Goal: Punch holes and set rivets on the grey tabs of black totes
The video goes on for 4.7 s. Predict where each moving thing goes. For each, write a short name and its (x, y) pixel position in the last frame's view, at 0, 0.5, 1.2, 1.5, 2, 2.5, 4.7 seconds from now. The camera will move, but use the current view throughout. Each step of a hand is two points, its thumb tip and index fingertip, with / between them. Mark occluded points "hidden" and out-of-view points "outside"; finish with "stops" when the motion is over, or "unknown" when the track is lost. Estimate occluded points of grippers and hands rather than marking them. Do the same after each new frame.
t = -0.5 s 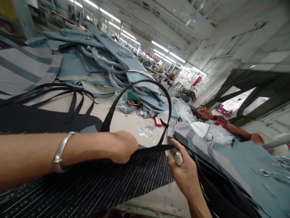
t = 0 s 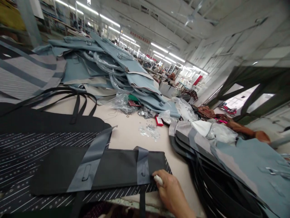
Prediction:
white-handled awl: (158, 180) (161, 141) (150, 131) (150, 131) (132, 146) (130, 146) (110, 140)
black striped tote panel: (102, 171) (111, 171) (108, 168) (100, 171) (99, 176) (101, 175) (97, 171)
right hand: (161, 182)/(152, 180) (157, 143)/(156, 143) (149, 136)/(149, 137) (150, 136)/(149, 135) (124, 153)/(125, 153) (125, 153)/(124, 153) (100, 139)/(103, 147)

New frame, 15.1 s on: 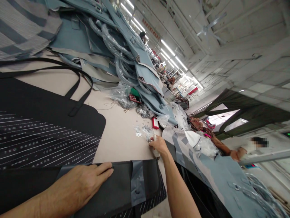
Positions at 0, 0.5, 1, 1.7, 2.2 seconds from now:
white-handled awl: (155, 144) (138, 154) (120, 156) (117, 155) (118, 154)
black striped tote panel: (91, 191) (77, 204) (76, 204) (77, 204) (72, 203)
left hand: (94, 176)/(113, 173) (100, 181)/(111, 175) stops
right hand: (149, 141)/(150, 140) (128, 161)/(128, 155) (119, 166)/(111, 165) stops

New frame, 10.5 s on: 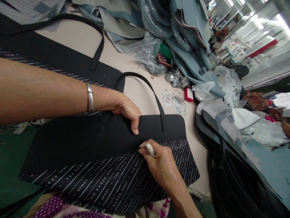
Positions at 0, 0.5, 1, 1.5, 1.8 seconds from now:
white-handled awl: (150, 150) (148, 148) (145, 148) (146, 141) (146, 141)
black striped tote panel: (109, 160) (113, 154) (114, 150) (114, 152) (111, 155)
left hand: (136, 136)/(137, 138) (137, 134)/(138, 138) (137, 131)/(138, 136) (136, 130)/(135, 133) (137, 130)/(133, 132)
right hand: (143, 151)/(140, 153) (142, 149)/(143, 153) (145, 147)/(143, 151) (141, 144)/(147, 146) (140, 144)/(147, 147)

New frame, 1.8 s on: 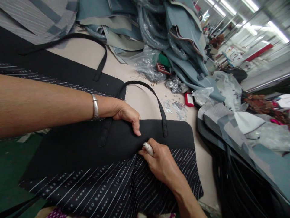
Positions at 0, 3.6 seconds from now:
white-handled awl: (148, 148) (189, 125)
right hand: (142, 151)/(149, 154) (179, 120)/(177, 122)

